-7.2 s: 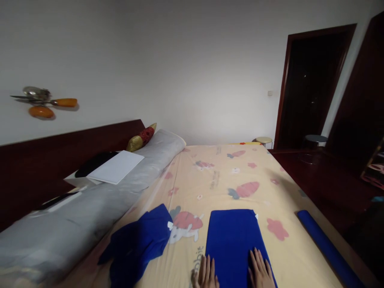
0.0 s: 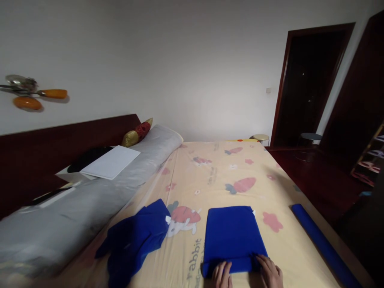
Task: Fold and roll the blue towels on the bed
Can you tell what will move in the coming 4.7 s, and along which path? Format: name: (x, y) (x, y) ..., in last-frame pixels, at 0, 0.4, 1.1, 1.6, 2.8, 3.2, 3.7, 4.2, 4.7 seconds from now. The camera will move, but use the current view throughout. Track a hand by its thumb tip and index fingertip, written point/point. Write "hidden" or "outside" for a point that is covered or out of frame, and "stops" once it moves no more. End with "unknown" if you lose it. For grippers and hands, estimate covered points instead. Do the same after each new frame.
left hand: (224, 275)/(230, 265) (211, 279)/(217, 262) (209, 268)/(213, 259) (233, 270)/(236, 253) (222, 260)/(223, 245) (218, 255)/(217, 240) (217, 254)/(215, 240) (206, 276)/(213, 258) (205, 263)/(212, 256)
right hand: (263, 272)/(256, 258) (264, 272)/(255, 257) (266, 265)/(262, 257) (236, 272)/(229, 257) (253, 256)/(252, 243) (252, 258)/(246, 246) (253, 254)/(250, 242) (264, 268)/(261, 254) (263, 257)/(259, 252)

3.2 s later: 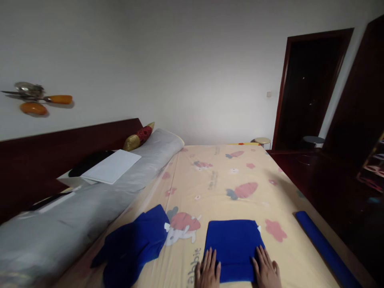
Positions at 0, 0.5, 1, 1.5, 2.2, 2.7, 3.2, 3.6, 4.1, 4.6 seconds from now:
left hand: (219, 266)/(218, 250) (217, 265)/(216, 250) outside/(213, 270) (205, 275)/(212, 267) (210, 267)/(212, 252) (228, 261)/(229, 247) (220, 258)/(220, 245) (210, 270)/(213, 253) (209, 272)/(214, 255) (229, 265)/(232, 250)
right hand: (255, 271)/(248, 257) (256, 265)/(252, 253) (268, 282)/(264, 265) (266, 270)/(263, 263) (256, 268)/(253, 257) (241, 264)/(235, 253) (252, 261)/(246, 250) (259, 268)/(257, 252) (259, 266)/(255, 254) (244, 267)/(237, 251)

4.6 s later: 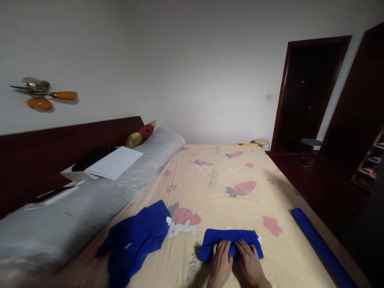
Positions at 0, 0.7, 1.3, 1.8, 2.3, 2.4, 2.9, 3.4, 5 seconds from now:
left hand: (228, 255)/(230, 242) (231, 254)/(234, 244) (225, 246)/(226, 238) (229, 243)/(229, 232) (229, 243)/(229, 230) (229, 242)/(228, 230) (218, 242)/(217, 230) (217, 241)/(217, 228) (202, 253)/(207, 246)
right hand: (242, 258)/(236, 244) (233, 255)/(231, 244) (236, 249)/(234, 240) (232, 249)/(231, 239) (231, 244)/(231, 234) (232, 243)/(233, 233) (245, 243)/(245, 231) (245, 241)/(245, 228) (257, 253)/(251, 248)

